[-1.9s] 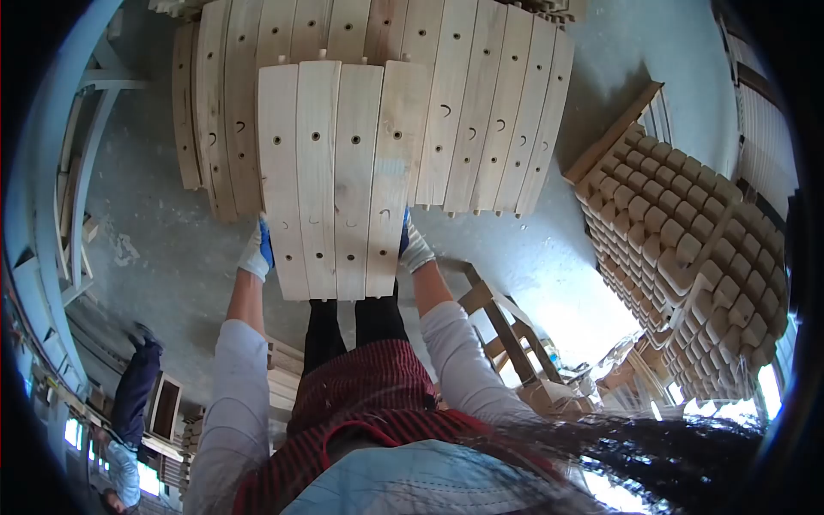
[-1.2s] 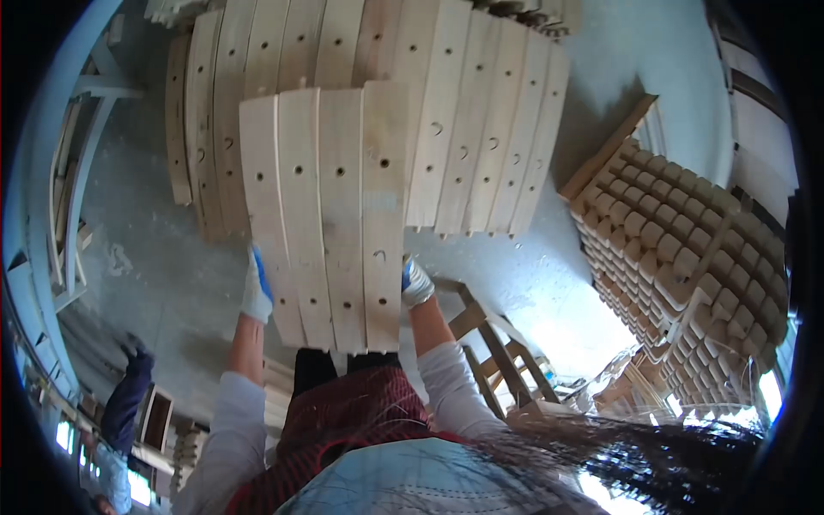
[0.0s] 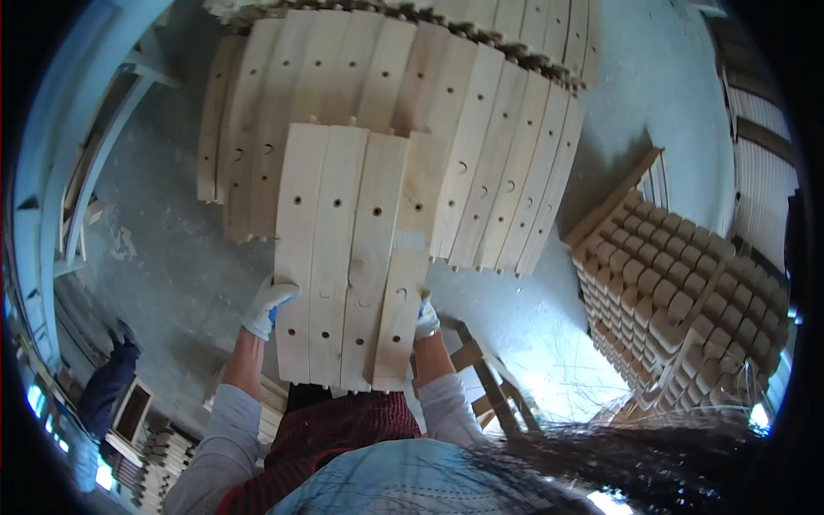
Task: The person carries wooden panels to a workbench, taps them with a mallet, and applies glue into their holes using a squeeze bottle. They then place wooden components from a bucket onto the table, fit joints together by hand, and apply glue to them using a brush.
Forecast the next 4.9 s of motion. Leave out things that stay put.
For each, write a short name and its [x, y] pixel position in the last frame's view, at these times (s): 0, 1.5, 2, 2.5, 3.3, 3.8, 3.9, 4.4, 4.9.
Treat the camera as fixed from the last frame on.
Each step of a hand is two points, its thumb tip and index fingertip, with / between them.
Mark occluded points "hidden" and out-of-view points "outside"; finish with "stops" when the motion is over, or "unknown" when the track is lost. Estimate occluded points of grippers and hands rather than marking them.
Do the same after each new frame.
bundle of curved wooden slats: [389, 261] outside outside outside outside outside outside outside outside
pair of curved wooden slats: [313, 255] outside outside outside outside outside outside outside outside
left hand: [292, 286]/[298, 274] outside outside outside outside outside outside outside outside
right hand: [404, 303]/[392, 285] [134, 482]/[141, 471] [185, 503]/[202, 502] outside outside outside outside outside outside

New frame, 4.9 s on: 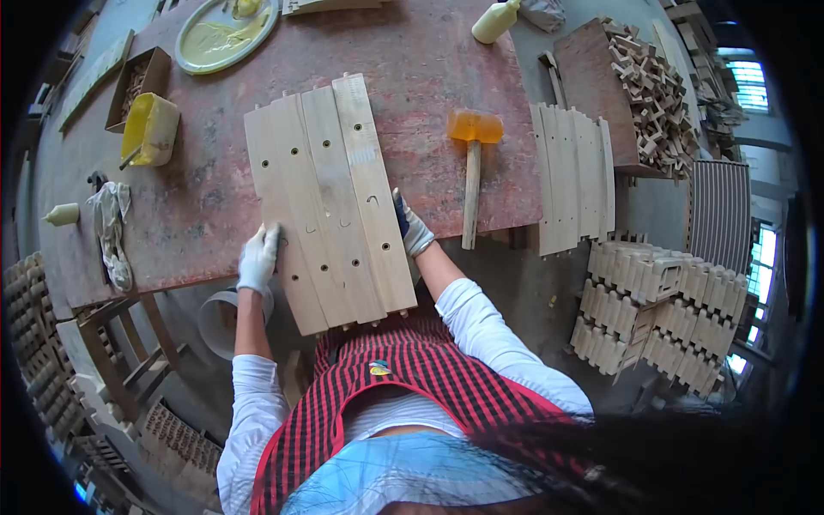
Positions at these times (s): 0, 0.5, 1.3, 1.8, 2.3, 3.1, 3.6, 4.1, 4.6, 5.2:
bundle of curved wooden slats: [357, 200] [366, 203] [585, 193] [603, 199] [575, 175] [577, 172] stops
pair of curved wooden slats: [294, 216] [292, 214] [292, 214] [292, 214] [292, 214] [292, 214] [292, 214] [292, 214] [290, 203] [408, 196]
left hand: [283, 244]/[276, 233] [384, 261]/[340, 234] [611, 233]/[600, 208] [632, 221]/[626, 199] [585, 184]/[576, 173] [612, 193]/[607, 178] [582, 209]/[581, 198] [427, 272]/[407, 260] [320, 216]/[259, 210] [422, 239]/[407, 205]
right hand: [398, 187]/[369, 190] [399, 201]/[373, 202] [625, 200]/[611, 187] [617, 198]/[603, 199] [598, 168]/[598, 171] [605, 178]/[606, 175] [624, 214]/[622, 209] [601, 222]/[600, 217] [549, 243]/[542, 238] [529, 248]/[518, 244]

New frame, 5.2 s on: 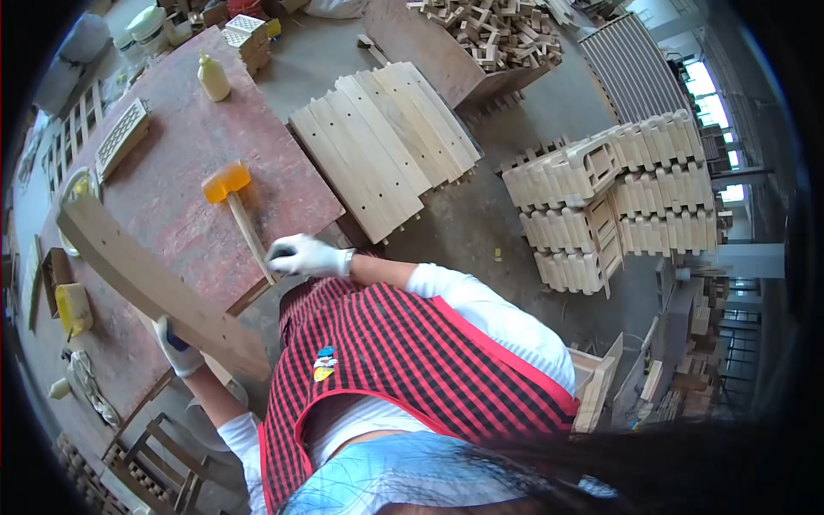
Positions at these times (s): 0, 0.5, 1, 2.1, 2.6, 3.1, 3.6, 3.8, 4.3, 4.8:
pair of curved wooden slats: [161, 290] [291, 138] [329, 128] [227, 228] [190, 259] [173, 290] [175, 242] [178, 236] [155, 242] [146, 239]
pair of curved wooden slats: [206, 363] [206, 363] [206, 363] [206, 363] [206, 363] [206, 363] [206, 363] [206, 363] [206, 363] [145, 321]
orange mallet with wooden handle: [234, 200] [234, 200] [234, 200] [234, 200] [234, 200] [253, 186] [263, 171] stops
left hand: [166, 318]/[161, 296] [283, 165]/[286, 145] [340, 149]/[329, 132] [243, 243]/[229, 234] [187, 286]/[192, 277] [172, 313]/[178, 301] [170, 262]/[178, 247] [165, 248]/[172, 235] [150, 244]/[161, 229] [166, 307]/[135, 317]
right hand: [275, 266]/[274, 266] [325, 174]/[323, 147] [433, 129]/[427, 128] [292, 249]/[263, 232] [228, 255]/[236, 244] [273, 220]/[277, 199] [220, 258]/[217, 244] [227, 248]/[225, 247] [203, 269]/[205, 235] [206, 262]/[191, 218]

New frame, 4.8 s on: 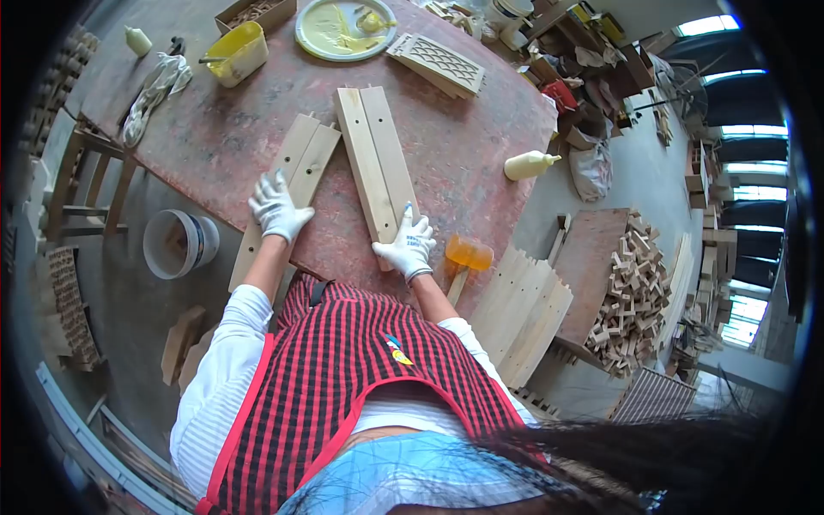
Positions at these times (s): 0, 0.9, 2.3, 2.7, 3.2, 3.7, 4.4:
pair of curved wooden slats: [377, 167] [379, 164] [405, 172] [408, 178] [406, 177] [402, 179] [408, 181]
pair of curved wooden slats: [286, 193] [255, 184] [378, 222] [375, 227] [376, 226] [369, 226] [386, 224]
orange mallet with wooden handle: [463, 267] [463, 267] [463, 267] [463, 267] [463, 267] [477, 275] [501, 216]
left hand: [307, 207]/[279, 169] [238, 177]/[243, 166] [296, 134]/[287, 120] [323, 132]/[322, 112] [329, 132]/[332, 110] [300, 142]/[302, 128] [366, 179]/[364, 153]
right hand: [377, 246]/[410, 209] [305, 264]/[318, 209] [454, 193]/[471, 186] [458, 206]/[471, 194] [488, 233]/[503, 223] [457, 308]/[466, 306] [494, 258]/[502, 249]

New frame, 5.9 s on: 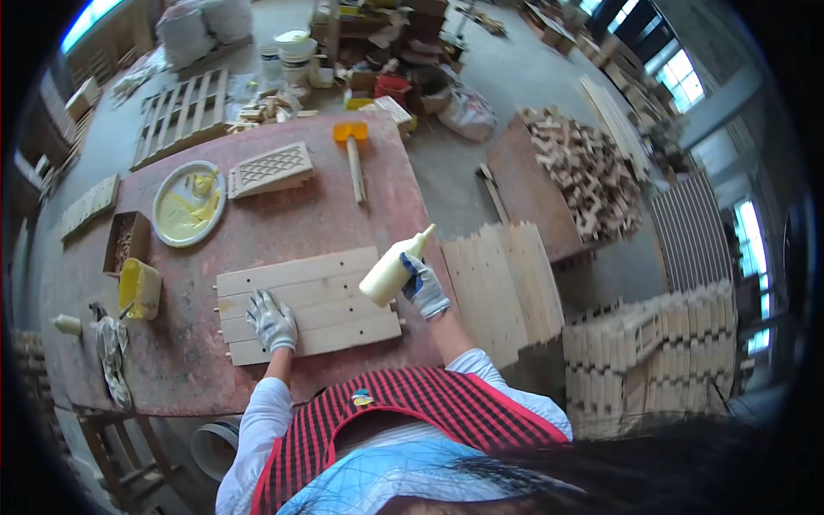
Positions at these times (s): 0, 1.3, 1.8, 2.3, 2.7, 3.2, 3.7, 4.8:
bundle of curved wooden slats: [518, 286] [518, 286] [518, 286] [518, 286] [518, 286] [518, 286] [491, 304] [497, 302]
pale yellow glue squeeze bottle: [393, 269] [577, 426] [601, 366] [620, 319] [614, 298] [599, 308] [605, 317] [595, 274]
left hand: [284, 308]/[264, 293] [596, 413]/[592, 414] [624, 351]/[623, 348] [626, 339]/[631, 323] [439, 422]/[438, 404] [423, 415]/[417, 397] [478, 260]/[473, 245] [510, 235]/[500, 230]
right hand: [407, 257]/[403, 247] [585, 431]/[566, 412] [603, 367]/[590, 359] [626, 319]/[608, 312] [626, 292]/[603, 291] [611, 300]/[587, 303] [616, 311]/[596, 308] [603, 268]/[586, 268]

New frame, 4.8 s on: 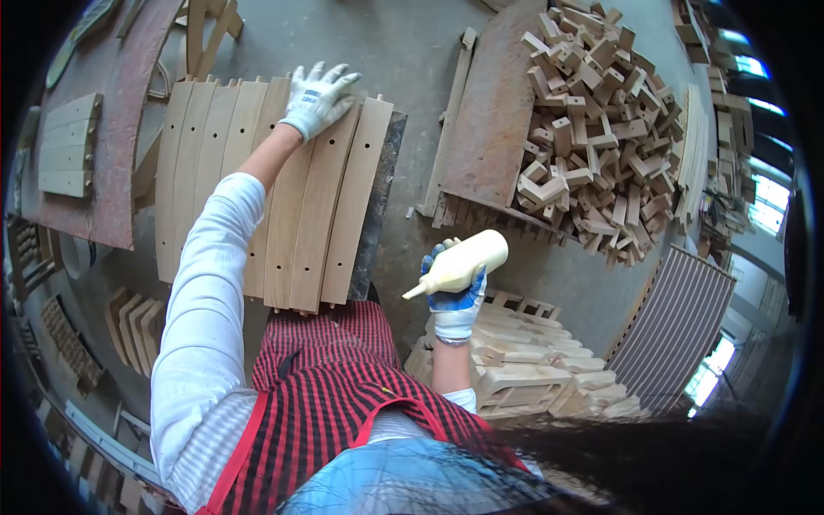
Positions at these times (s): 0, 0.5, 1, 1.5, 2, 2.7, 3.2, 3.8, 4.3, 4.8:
bundle of curved wooden slats: [309, 196] [291, 210] stops
pale yellow glue squeeze bottle: [463, 263] [422, 215] [244, 117] [161, 76] [158, 88] [197, 68] [185, 83] [212, 72] [211, 87] [256, 73]
left hand: [354, 104]/[348, 91] [317, 129]/[316, 98] [168, 209]/[155, 208] stops
right hand: [483, 267]/[460, 241] [432, 222]/[415, 187] [238, 130]/[244, 97] [154, 94]/[165, 67] [152, 114]/[159, 82] [185, 77]/[202, 55] [177, 105]/[187, 75] [199, 81]/[219, 60] [203, 109]/[215, 78] [243, 82]/[265, 58]

